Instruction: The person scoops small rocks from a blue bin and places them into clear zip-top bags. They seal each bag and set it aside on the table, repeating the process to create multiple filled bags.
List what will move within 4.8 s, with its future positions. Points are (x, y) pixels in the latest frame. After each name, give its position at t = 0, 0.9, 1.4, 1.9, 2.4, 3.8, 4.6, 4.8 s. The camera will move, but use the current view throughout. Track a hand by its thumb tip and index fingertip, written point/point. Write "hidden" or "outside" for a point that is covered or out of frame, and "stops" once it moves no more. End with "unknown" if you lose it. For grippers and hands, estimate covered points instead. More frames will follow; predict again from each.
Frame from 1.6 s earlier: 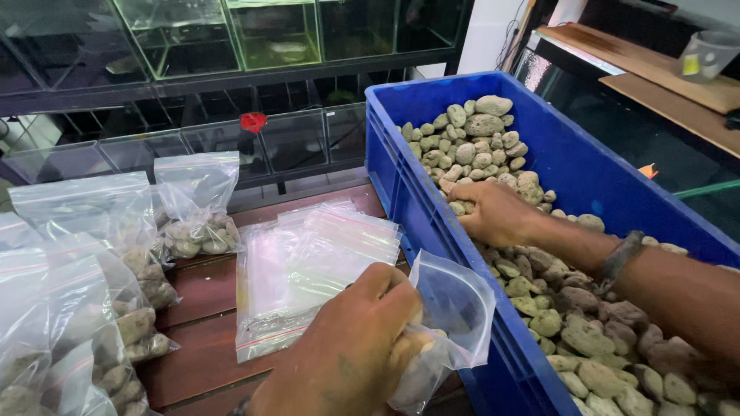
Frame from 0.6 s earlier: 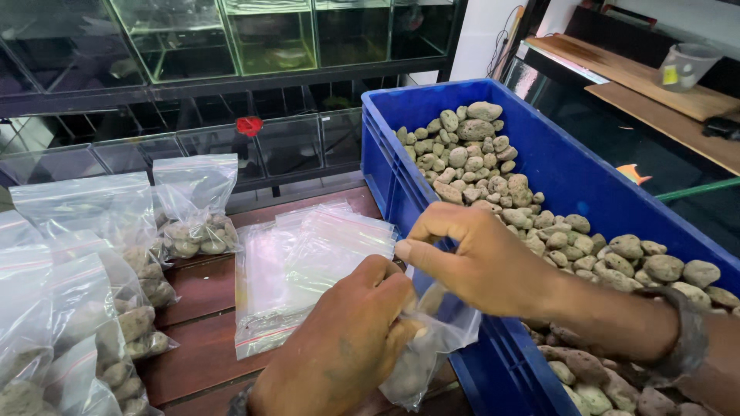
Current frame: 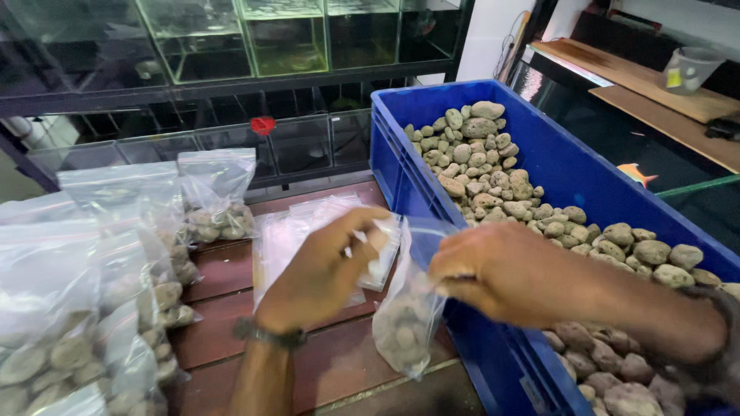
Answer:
clear zip-top bag of rocks: (410, 303) (307, 324) (289, 323) (276, 312) (280, 324) (294, 341) (290, 331) (294, 329)
single pale rock: hidden hidden hidden hidden hidden hidden (374, 201) (466, 208)
left hand: (380, 238)/(393, 222) (267, 307)/(265, 333) (268, 347)/(246, 310) (289, 383)/(279, 310) (284, 358)/(279, 319) (283, 357)/(265, 300) (284, 362)/(270, 312) (284, 362)/(271, 307)
right hand: (436, 291)/(431, 296) (372, 280)/(369, 281) (301, 385)/(314, 283) (293, 394)/(290, 299) (298, 387)/(291, 326) (276, 295)/(280, 308) (378, 189)/(377, 183) (452, 204)/(451, 182)

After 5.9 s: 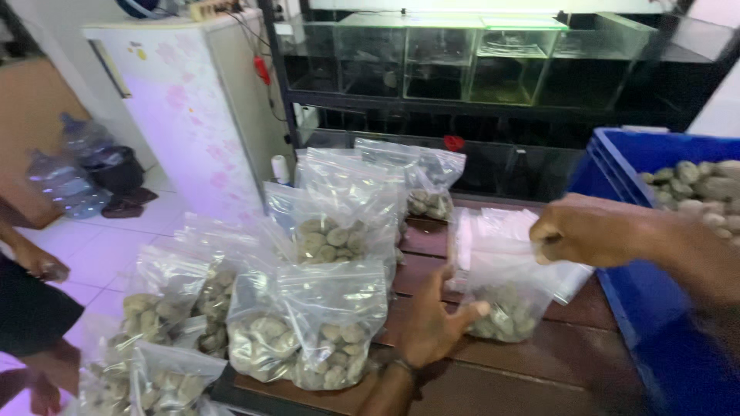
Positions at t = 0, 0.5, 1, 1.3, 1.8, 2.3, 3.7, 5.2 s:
clear zip-top bag of rocks: (508, 296) (498, 291) (516, 292) (524, 287) (527, 286) (533, 289) (528, 285) (441, 187)
left hand: (485, 306)/(455, 267) (481, 262)/(488, 263) (497, 254)/(500, 255) (494, 249)/(493, 252) (492, 250)/(496, 250) (510, 256)/(509, 251) (502, 246)/(507, 241) (493, 270)/(489, 253)
right hand: (541, 259)/(566, 253) (541, 247)/(543, 221) (543, 264)/(545, 259) (551, 266)/(553, 259) (550, 265)/(547, 258) (545, 262)/(538, 257) (564, 260)/(561, 256) (451, 181)/(446, 181)

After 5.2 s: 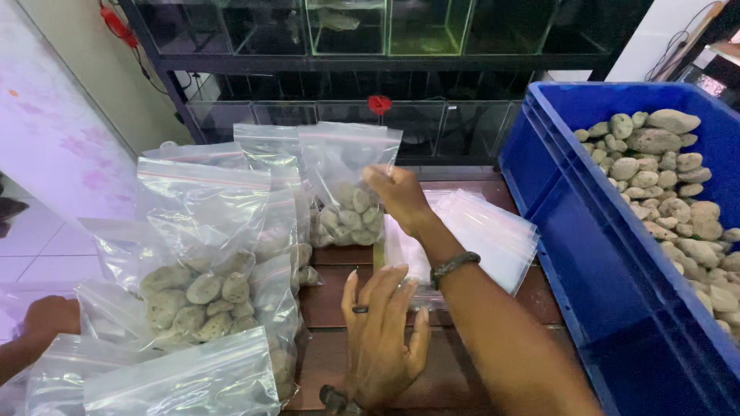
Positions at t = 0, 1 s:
left hand: (423, 309)/(416, 287) (457, 298)/(454, 290)
right hand: (366, 173)/(361, 171) (512, 260)/(500, 262)

